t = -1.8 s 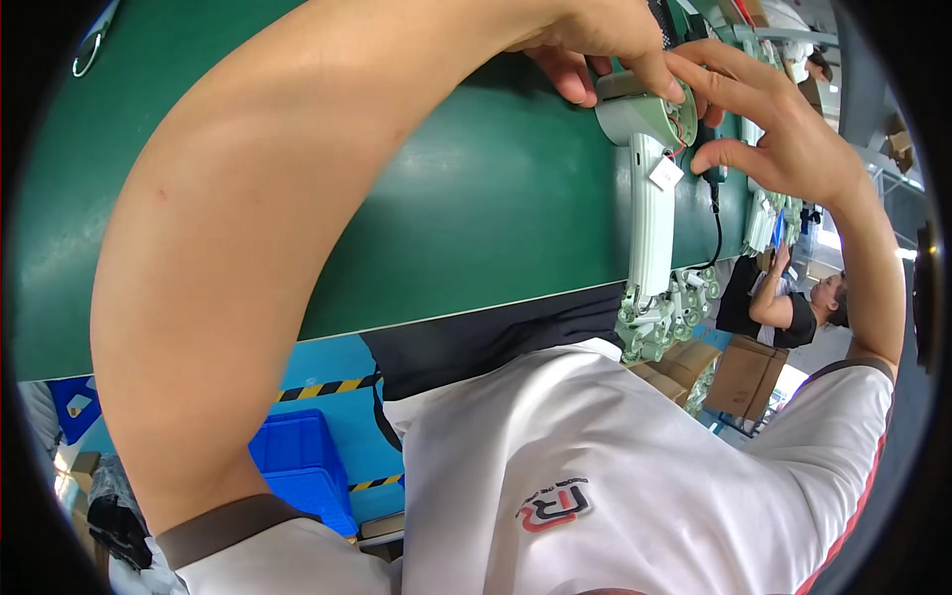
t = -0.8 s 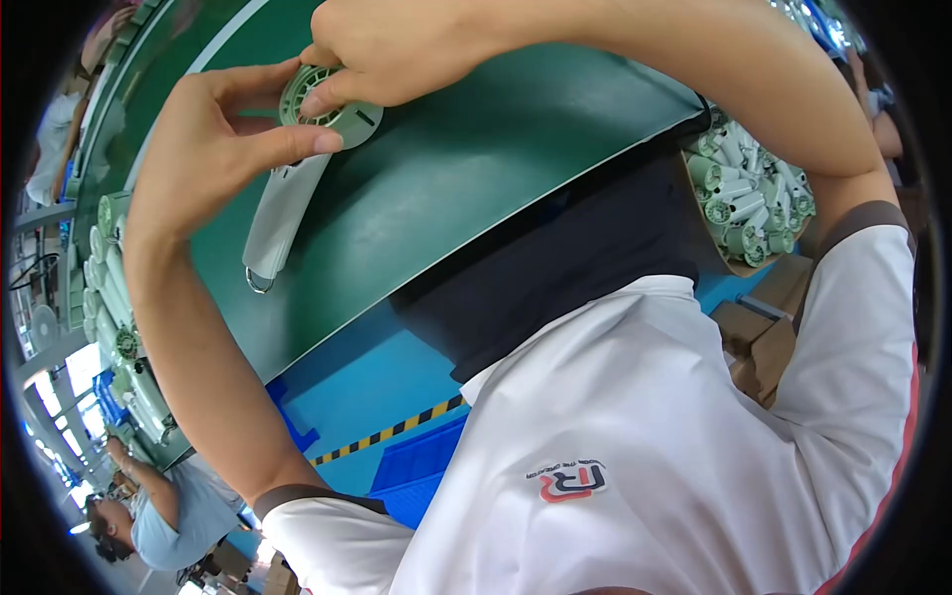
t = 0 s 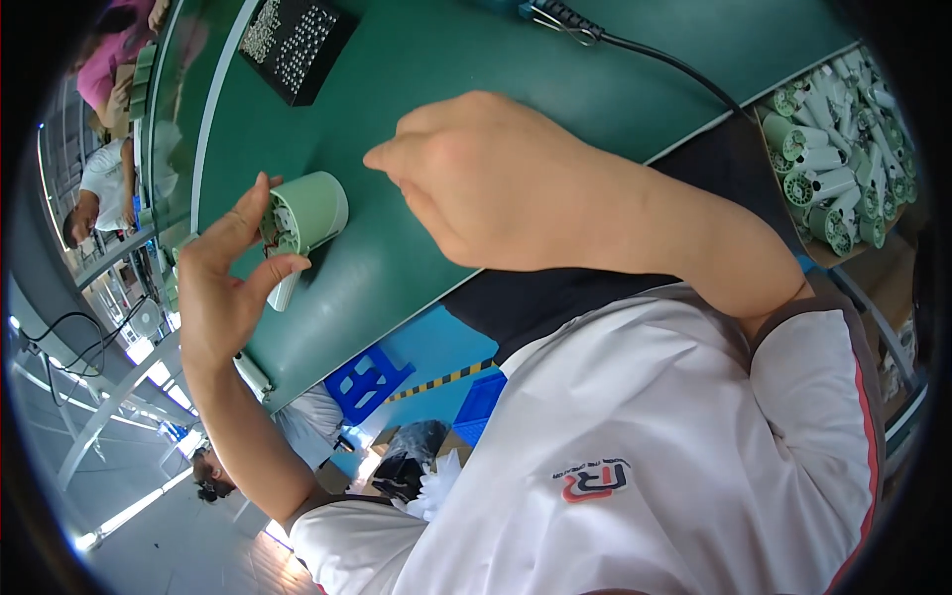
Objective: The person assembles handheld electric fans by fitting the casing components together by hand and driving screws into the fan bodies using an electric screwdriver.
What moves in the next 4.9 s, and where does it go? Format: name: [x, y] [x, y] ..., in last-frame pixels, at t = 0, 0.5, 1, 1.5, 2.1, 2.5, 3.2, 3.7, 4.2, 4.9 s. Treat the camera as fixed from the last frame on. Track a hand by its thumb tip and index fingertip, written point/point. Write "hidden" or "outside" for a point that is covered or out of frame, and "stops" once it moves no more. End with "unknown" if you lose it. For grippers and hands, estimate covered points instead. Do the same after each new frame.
pale green handheld fan: [295, 250] [316, 263] [360, 241] [402, 208] [415, 210] [417, 195] [422, 173] [406, 207] [399, 202] [402, 200]
teal electric screwdriver: [506, 6] [506, 6] [506, 6] [506, 6] [506, 6] [506, 6] hidden hidden [92, 106] [90, 105]
left hand: [305, 267]/[268, 175] [332, 241]/[278, 184] [343, 177]/[308, 232] [317, 202]/[310, 157] [383, 223]/[343, 123] [381, 203]/[349, 113] [388, 191]/[369, 94] [380, 213]/[346, 124] stops
right hand: [416, 185]/[395, 165] [404, 194]/[379, 174] [351, 204]/[292, 148] [385, 173]/[316, 129] [401, 167]/[340, 128] outside unknown

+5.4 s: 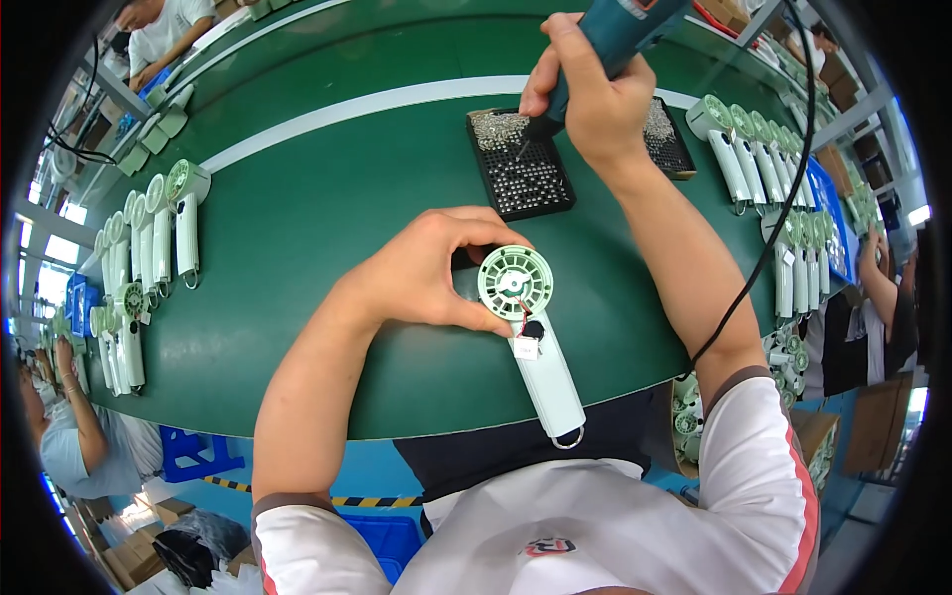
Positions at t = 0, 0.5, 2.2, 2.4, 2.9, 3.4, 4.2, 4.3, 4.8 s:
teal electric screwdriver: [607, 45] [618, 160] [754, 44] outside [603, 19] [593, 18] [563, 17] [561, 15] [588, 14]
left hand: [506, 332]/[529, 258] [496, 322]/[511, 246] [488, 297]/[505, 223] [494, 326]/[514, 248] stops
right hand: [554, 23]/[545, 30] [535, 60]/[504, 93] [594, 123]/[516, 97] outside/[568, 4] [516, 37]/[512, 44] [519, 40]/[513, 50] [485, 50]/[492, 65] [478, 51]/[490, 64] [507, 38]/[507, 46]

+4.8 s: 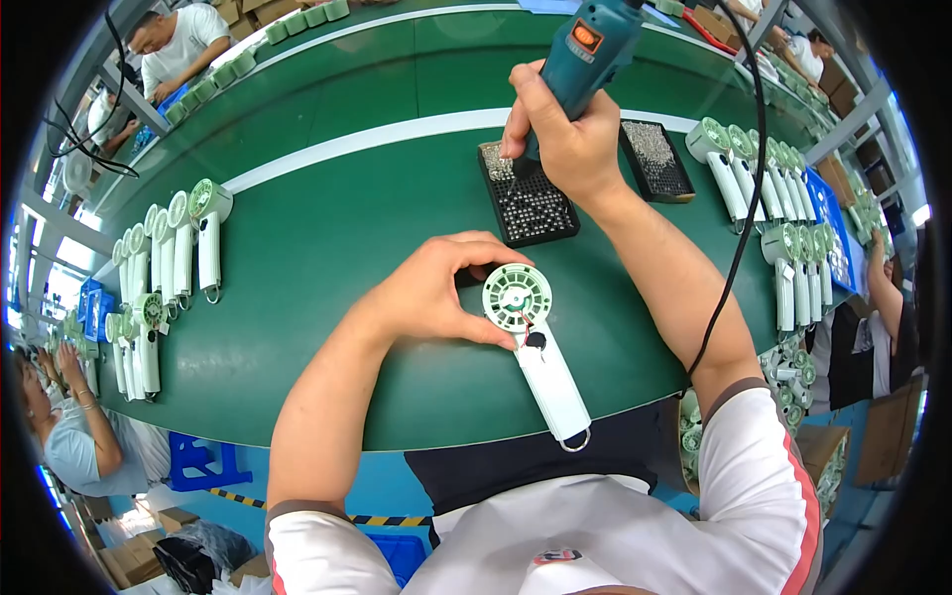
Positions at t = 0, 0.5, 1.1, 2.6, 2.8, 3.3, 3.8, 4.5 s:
teal electric screwdriver: [577, 68] [627, 123] [556, 149] [597, 77] [594, 76] [585, 79] [565, 77] [591, 75]
left hand: [508, 346]/[528, 272] [502, 344]/[520, 269] [505, 344]/[508, 278] [499, 343]/[516, 273] stops
right hand: [513, 77]/[514, 84] [553, 85]/[523, 108] [469, 180]/[464, 182] [548, 65]/[535, 79] [546, 68]/[535, 80] [535, 76]/[528, 87] [510, 82]/[513, 97] [534, 68]/[528, 78]

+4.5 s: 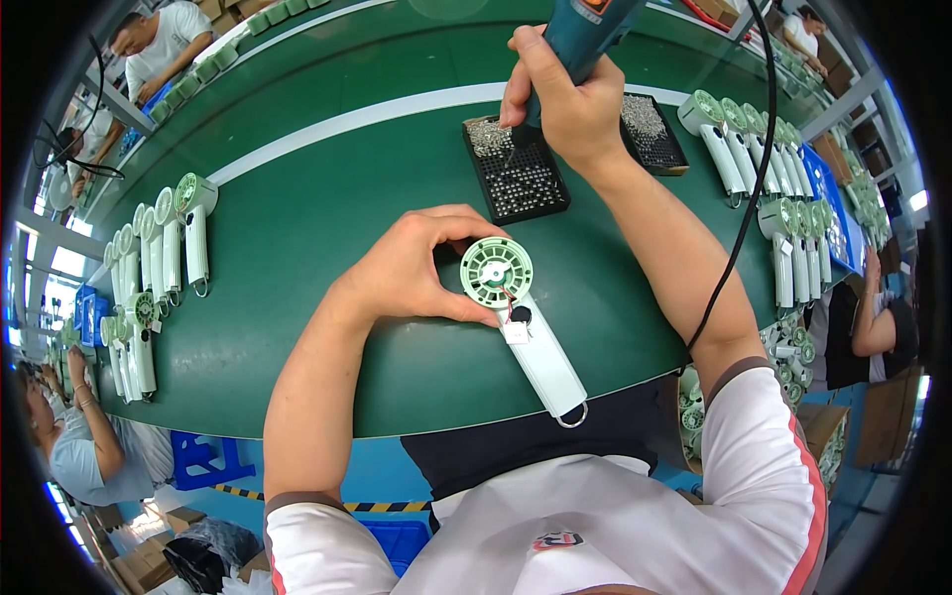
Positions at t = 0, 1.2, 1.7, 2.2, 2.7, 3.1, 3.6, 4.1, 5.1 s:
pale green handheld fan: [524, 327] [509, 318] [514, 312] [515, 315] [505, 312] [513, 319] [510, 313] [511, 313] [523, 171]
teal electric screwdriver: [576, 42] [527, 143] [522, 133] [783, 107] [627, 187] [587, 206] stops
left hand: [491, 324]/[507, 249] [480, 313]/[484, 240] [476, 307]/[484, 234] [478, 298]/[486, 232] [474, 300]/[482, 233] [497, 304]/[499, 229] [495, 303]/[495, 230] [493, 298]/[494, 225] [477, 228]/[410, 122]
right hand: [517, 38]/[512, 50] [479, 160]/[473, 168] [444, 209]/[452, 202] [584, 94]/[545, 94] [613, 179]/[596, 141] [610, 176]/[586, 156] [592, 167]/[559, 140] [612, 159]/[576, 130] [615, 195]/[599, 133]

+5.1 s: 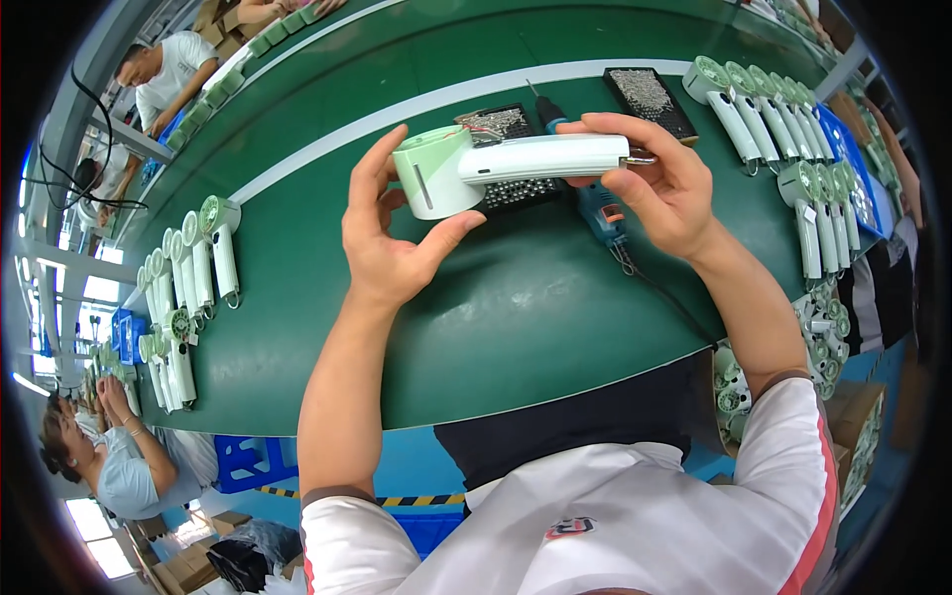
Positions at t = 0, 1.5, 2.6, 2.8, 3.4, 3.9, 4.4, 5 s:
pale green handheld fan: [503, 162] [515, 172] [782, 226] [781, 221] [789, 228] stops
pale green handheld fan: [222, 244] [222, 244] [222, 244] [222, 244] [222, 244] [222, 244] [230, 234] [318, 115]
left hand: [481, 221]/[404, 127] [452, 220]/[391, 148] [467, 212]/[422, 138] [468, 211]/[447, 152] [511, 220]/[507, 183] [252, 194]/[245, 206] [246, 245]/[233, 253] [350, 127]/[372, 123]
right hand: [611, 173]/[587, 112] [567, 214]/[563, 147] [771, 254]/[792, 267] [771, 248]/[794, 255] [621, 130]/[618, 110] [625, 113]/[615, 98] [616, 131]/[602, 119] [494, 183]/[477, 124]

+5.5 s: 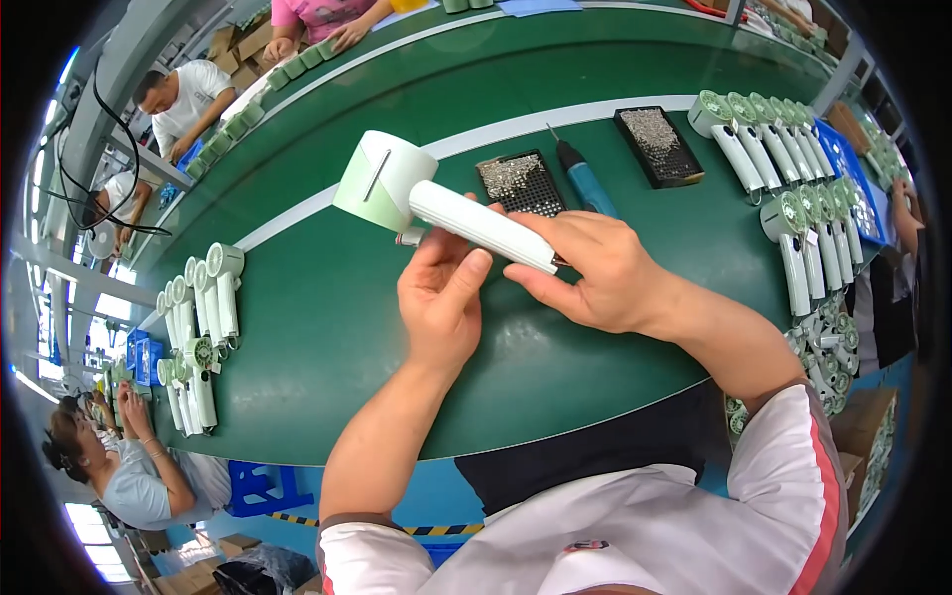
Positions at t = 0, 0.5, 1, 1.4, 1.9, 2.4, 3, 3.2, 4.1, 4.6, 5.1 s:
pale green handheld fan: [437, 205] [429, 231] [433, 248] [431, 241] [413, 226] [399, 265] [414, 288] [413, 289] [445, 306] [434, 303] [444, 296]
left hand: [478, 250]/[469, 201] [481, 272]/[488, 222] [498, 303]/[501, 235] [472, 254]/[481, 229] [465, 251]/[464, 206] [473, 312]/[465, 239] [504, 345]/[494, 268] [503, 347]/[496, 273] [529, 346]/[515, 275] [519, 352]/[511, 271] [529, 337]/[510, 273]
right hand: [516, 279]/[512, 218] [513, 300]/[514, 277] [516, 314]/[524, 274] [527, 275]/[519, 221] [517, 276]/[516, 223] [517, 302]/[530, 245] [514, 328]/[521, 271] [517, 331]/[523, 277] [515, 321]/[534, 282] [516, 331]/[521, 284] [513, 329]/[531, 285]

